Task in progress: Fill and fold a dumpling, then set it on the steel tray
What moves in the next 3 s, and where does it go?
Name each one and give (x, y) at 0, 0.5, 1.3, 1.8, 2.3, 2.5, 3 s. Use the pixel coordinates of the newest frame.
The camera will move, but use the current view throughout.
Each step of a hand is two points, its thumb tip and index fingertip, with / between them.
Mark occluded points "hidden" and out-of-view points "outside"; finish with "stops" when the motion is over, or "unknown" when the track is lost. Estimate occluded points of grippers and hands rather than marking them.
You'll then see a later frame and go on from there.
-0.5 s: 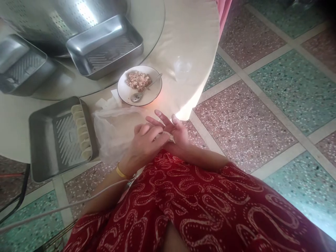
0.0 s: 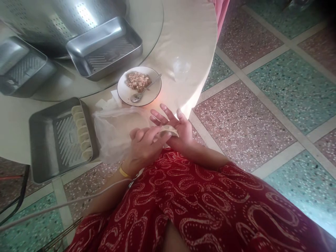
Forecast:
folded crescent dumpling: (169, 130) (175, 126) (155, 135) (130, 149) (50, 123) (63, 119) (70, 117)
left hand: (162, 139)/(169, 135) (144, 138)/(143, 131) (132, 150)/(124, 138) (129, 154)/(130, 142) (49, 126)/(52, 120) (60, 120)/(64, 116) (67, 117)/(71, 114)
right hand: (177, 108)/(161, 106) (188, 103)/(171, 99) (162, 108)/(143, 108) (127, 123)/(110, 125) (144, 109)/(128, 106) (164, 102)/(147, 98) (174, 99)/(157, 92)

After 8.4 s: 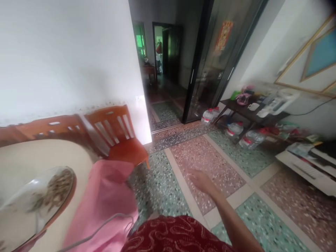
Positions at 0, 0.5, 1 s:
white plate with meat filling and spoon: hidden (146, 108) (158, 85)

